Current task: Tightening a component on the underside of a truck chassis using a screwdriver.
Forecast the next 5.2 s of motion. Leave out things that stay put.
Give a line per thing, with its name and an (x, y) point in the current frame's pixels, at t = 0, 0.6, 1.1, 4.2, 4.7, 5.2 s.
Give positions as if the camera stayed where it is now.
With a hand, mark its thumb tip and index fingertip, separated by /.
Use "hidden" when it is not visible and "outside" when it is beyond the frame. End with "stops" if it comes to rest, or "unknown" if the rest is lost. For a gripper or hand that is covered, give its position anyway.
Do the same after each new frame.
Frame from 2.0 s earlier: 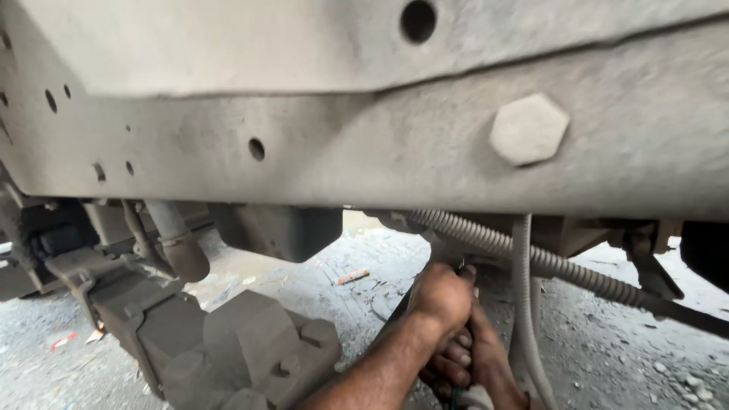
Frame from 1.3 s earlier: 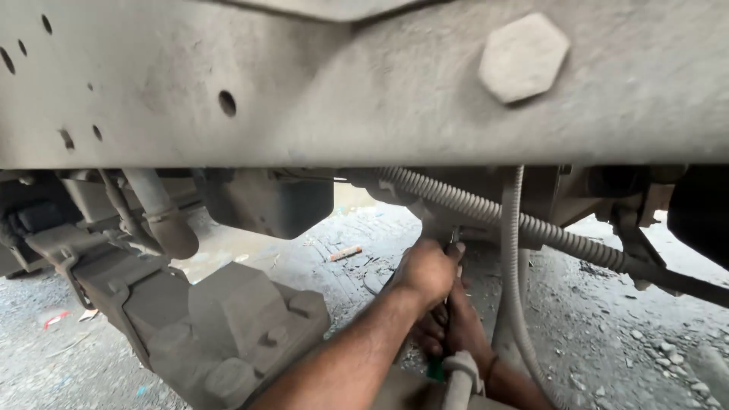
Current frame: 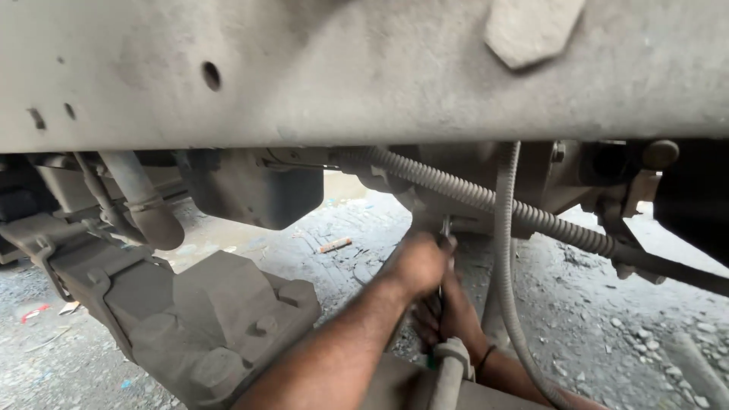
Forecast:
left hand: (454, 239)/(452, 263) (454, 234)/(454, 267) (462, 258)/(450, 257) (459, 284)/(455, 322) (473, 287)/(452, 327) (477, 288)/(461, 339)
right hand: (455, 262)/(446, 306) (460, 261)/(449, 312) (461, 275)/(431, 306) unknown

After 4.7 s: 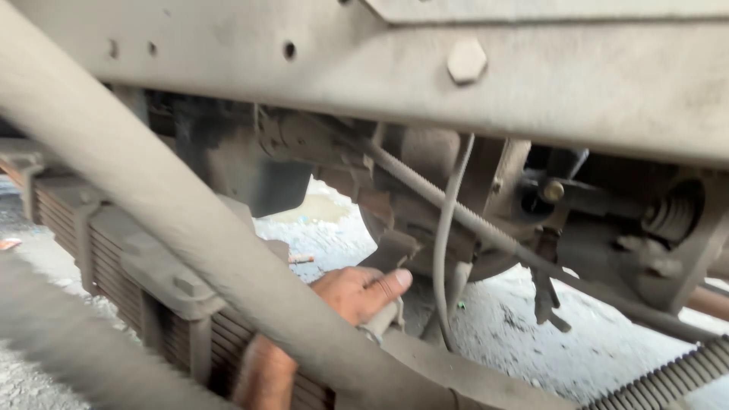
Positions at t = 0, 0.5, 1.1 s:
left hand: (405, 275)/(384, 311) (407, 276)/(389, 321) (407, 276)/(389, 290)

